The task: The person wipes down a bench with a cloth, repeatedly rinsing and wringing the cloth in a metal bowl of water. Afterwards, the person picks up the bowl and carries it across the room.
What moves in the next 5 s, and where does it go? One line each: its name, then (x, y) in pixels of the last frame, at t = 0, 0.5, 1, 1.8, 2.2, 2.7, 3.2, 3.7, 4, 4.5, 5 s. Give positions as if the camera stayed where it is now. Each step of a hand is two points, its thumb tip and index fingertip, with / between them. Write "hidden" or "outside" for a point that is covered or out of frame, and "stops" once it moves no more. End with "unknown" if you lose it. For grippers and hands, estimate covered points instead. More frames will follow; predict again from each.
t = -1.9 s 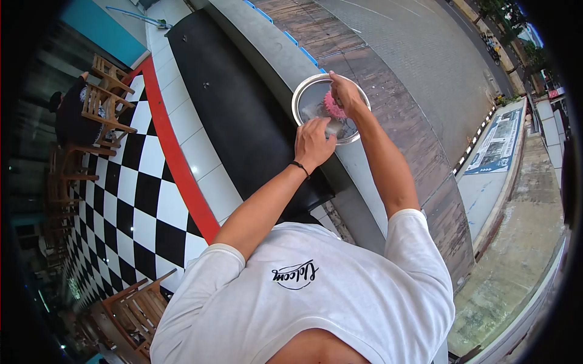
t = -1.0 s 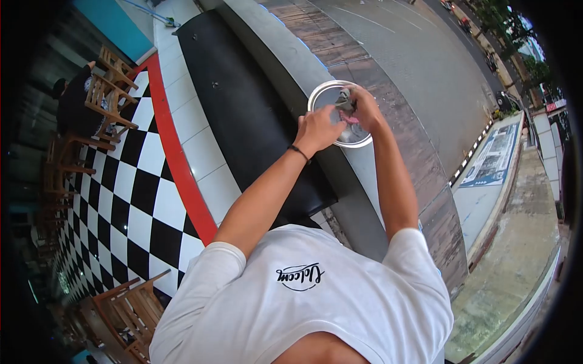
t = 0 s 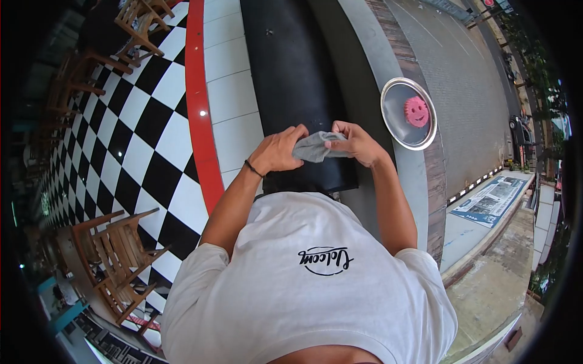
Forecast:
gray cloth: (316, 147) (286, 155) (308, 108) (309, 94) (268, 118) (269, 140) (295, 120) (315, 64) (322, 98) (317, 61) (308, 71)
left hand: (298, 159)/(303, 137) (266, 156)/(277, 150) (290, 125)/(300, 112) (268, 155)/(266, 163) (266, 158)/(266, 161) (268, 158)/(266, 160) (266, 156)/(267, 160) (266, 158)/(267, 165) (267, 160)/(265, 167) (266, 158)/(266, 164) (267, 157)/(267, 163)
right hand: (327, 147)/(338, 141) (311, 153)/(314, 152) (327, 123)/(324, 119) (297, 99)/(314, 87) (271, 130)/(263, 117) (274, 151)/(264, 141) (286, 135)/(296, 119) (303, 66)/(322, 59) (309, 105)/(328, 94) (304, 64)/(323, 57) (305, 78)/(311, 69)

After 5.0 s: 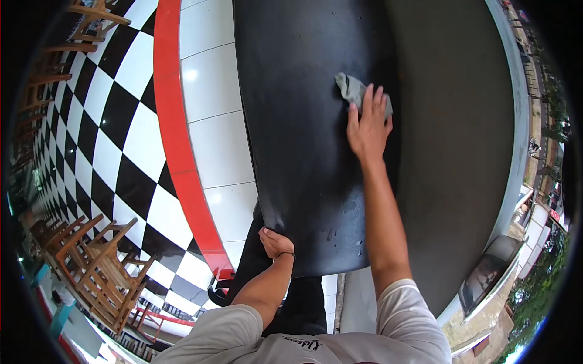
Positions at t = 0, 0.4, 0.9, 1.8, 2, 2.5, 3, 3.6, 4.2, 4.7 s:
gray cloth: (362, 95) (383, 101) (334, 50) (364, 12) (376, 72) outside (300, 127) (255, 88) (258, 40) (295, 207)
left hand: (265, 228)/(265, 228) (251, 200)/(236, 200) (248, 154)/(250, 159) (247, 155)/(250, 162) (247, 154)/(250, 162) (248, 154)/(250, 161) (248, 154)/(250, 160) (250, 154)/(247, 157) (249, 155)/(243, 157) (217, 200)/(218, 194)
right hand: (353, 108)/(368, 90) (396, 122)/(400, 96) (309, 53)/(338, 33) (346, 16)/(375, 3) (356, 87)/(382, 66) outside (292, 152)/(277, 123) (254, 119)/(238, 107) (243, 58)/(240, 38) (277, 227)/(276, 202)

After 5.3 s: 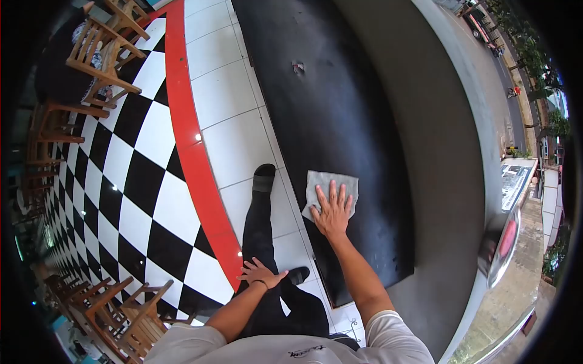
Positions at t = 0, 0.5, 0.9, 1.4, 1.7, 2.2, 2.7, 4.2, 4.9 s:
gray cloth: (331, 193) (287, 66) (316, 121) (324, 26) (363, 79) (355, 38) (373, 54) (372, 69) (354, 36)
left hand: (286, 273)/(252, 259) (255, 210)/(234, 196) (256, 167)/(238, 163) (264, 66)/(253, 73) stops
right hand: (313, 208)/(319, 186) (276, 73)/(285, 57) (302, 137)/(312, 114) (316, 33)/(322, 22) (351, 79)/(367, 76) (348, 41)/(356, 37) (371, 57)/(381, 56) (355, 70)/(365, 69) (355, 46)/(358, 43)

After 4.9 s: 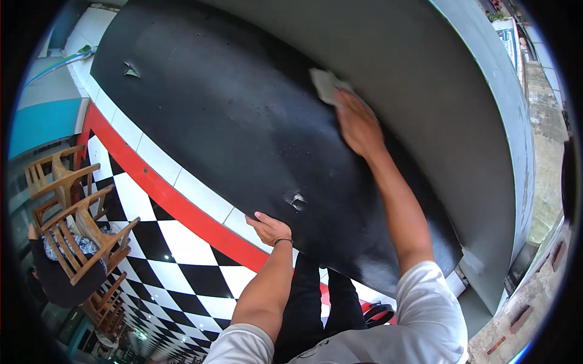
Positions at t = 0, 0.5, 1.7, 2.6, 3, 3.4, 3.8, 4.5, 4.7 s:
gray cloth: (329, 86) (270, 46) (451, 239) (524, 292) (516, 261) (518, 264) (524, 291) (523, 274) (519, 269)
left hand: (256, 213)/(247, 215) (256, 214)/(245, 216) (294, 226)/(269, 231) (334, 316)/(315, 310) (341, 283)/(317, 271) (399, 273)/(384, 257) (525, 304)/(533, 291) (521, 285)/(526, 276) (518, 273)/(522, 266)
right hand: (343, 110)/(341, 94) (261, 62)/(258, 47) (448, 250)/(450, 240) (524, 295)/(527, 286) (509, 272)/(512, 259) (517, 273)/(516, 263) (533, 289)/(536, 280) (520, 272)/(522, 266) (517, 272)/(520, 267)

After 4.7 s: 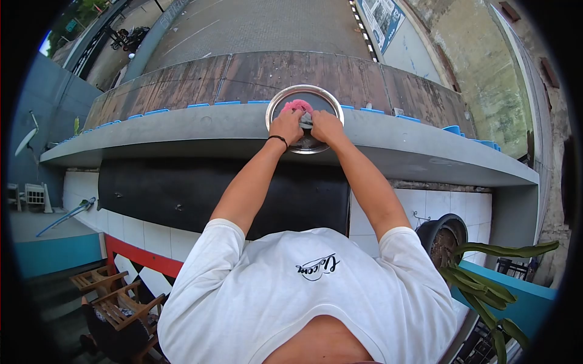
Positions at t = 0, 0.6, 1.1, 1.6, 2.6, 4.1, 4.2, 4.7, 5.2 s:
gray cloth: (306, 122) (311, 113) (310, 112) (309, 110) (303, 116) (232, 216) (228, 231) (221, 249) (238, 253)
left hand: (299, 126)/(299, 118) (298, 102)/(296, 99) (300, 92)/(307, 98) (297, 90)/(307, 96) (293, 105)/(304, 110) (241, 221)/(235, 216) (230, 237)/(227, 233) (216, 251)/(215, 246) (237, 252)/(230, 250)
right hand: (314, 124)/(316, 119) (324, 104)/(325, 106) (311, 100)/(312, 97) (316, 105)/(315, 104) (305, 97)/(298, 108) (228, 221)/(231, 210) (228, 234)/(229, 223) (218, 247)/(225, 244) (242, 248)/(251, 246)

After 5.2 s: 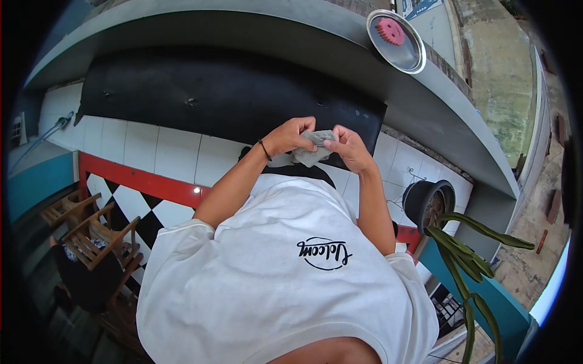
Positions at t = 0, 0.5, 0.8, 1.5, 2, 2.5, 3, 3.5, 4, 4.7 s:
gray cloth: (314, 147) (364, 135) (388, 112) (276, 98) (304, 117) (171, 110) (175, 117) (174, 100) (168, 120) (180, 87)
left hand: (315, 145)/(301, 142) (356, 118)/(345, 113) (315, 149)/(303, 141) (258, 184)/(243, 178) (215, 184)/(205, 184) (211, 173)/(206, 176) (184, 150)/(189, 154) (170, 128)/(177, 128) (172, 133)/(169, 142) (171, 131)/(166, 139)
right hand: (324, 141)/(334, 141) (373, 134)/(369, 136) (380, 114)/(385, 113) (270, 110)/(276, 96) (291, 126)/(307, 117) (171, 126)/(169, 108) (178, 131)/(173, 116) (178, 108)/(175, 95) (174, 123)/(165, 124) (186, 92)/(178, 85)

